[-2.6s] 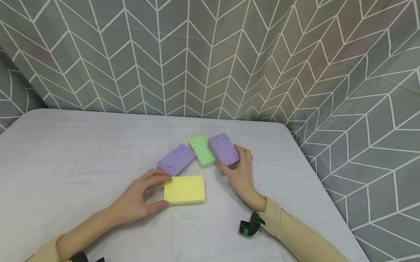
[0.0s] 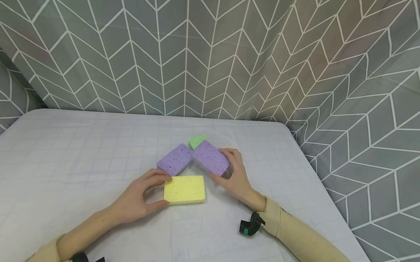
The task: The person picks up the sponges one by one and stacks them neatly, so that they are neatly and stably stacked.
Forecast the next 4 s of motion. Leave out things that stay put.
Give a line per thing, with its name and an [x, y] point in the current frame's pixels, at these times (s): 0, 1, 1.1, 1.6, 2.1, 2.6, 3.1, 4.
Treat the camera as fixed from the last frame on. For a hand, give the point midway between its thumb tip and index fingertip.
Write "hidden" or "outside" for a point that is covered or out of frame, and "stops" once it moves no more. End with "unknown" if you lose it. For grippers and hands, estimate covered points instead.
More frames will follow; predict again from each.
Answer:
purple sponge: [211, 158] [205, 164] [204, 165] [202, 169] [200, 171] [197, 176] [194, 179] [191, 183]
right hand: [213, 163] [208, 170] [207, 171] [206, 174] [204, 176] [202, 181] [200, 184] [197, 187]

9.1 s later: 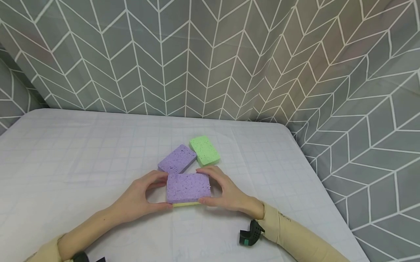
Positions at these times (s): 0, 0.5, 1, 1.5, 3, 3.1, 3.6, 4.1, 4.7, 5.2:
right hand: [197, 187] [196, 187] [197, 183] [200, 178] [209, 166] [210, 166] [212, 165] [216, 162] stops

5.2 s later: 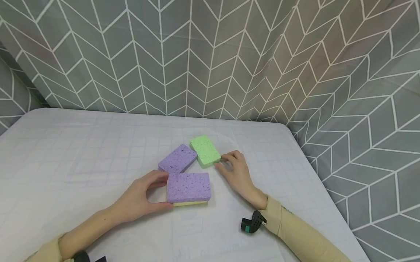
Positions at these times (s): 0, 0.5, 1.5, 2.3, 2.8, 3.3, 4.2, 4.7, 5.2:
right hand: [216, 163] [215, 162] [208, 160] [204, 158] [206, 158] [207, 162] [208, 159] [210, 156] [211, 156]

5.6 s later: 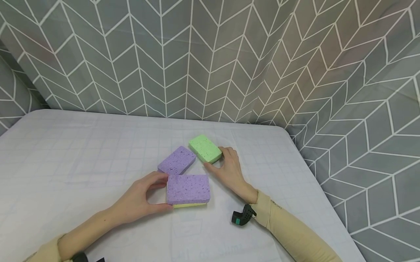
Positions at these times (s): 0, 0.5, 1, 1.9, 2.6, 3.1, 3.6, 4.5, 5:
green sponge: [205, 149] [206, 149] [207, 149] [207, 147] [206, 147] [205, 147] [204, 148] [201, 155] [196, 174]
right hand: [210, 157] [211, 157] [211, 156] [212, 155] [211, 155] [211, 155] [211, 155] [210, 162] [208, 178]

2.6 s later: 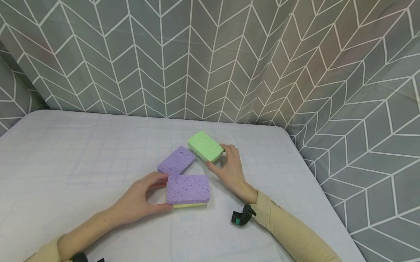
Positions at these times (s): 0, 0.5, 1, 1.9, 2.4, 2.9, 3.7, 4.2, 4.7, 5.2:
green sponge: [205, 147] [205, 147] [204, 148] [200, 155] [196, 175] [189, 183] stops
right hand: [211, 155] [211, 155] [211, 155] [209, 162] [207, 178] [201, 185] [200, 185] [200, 185] stops

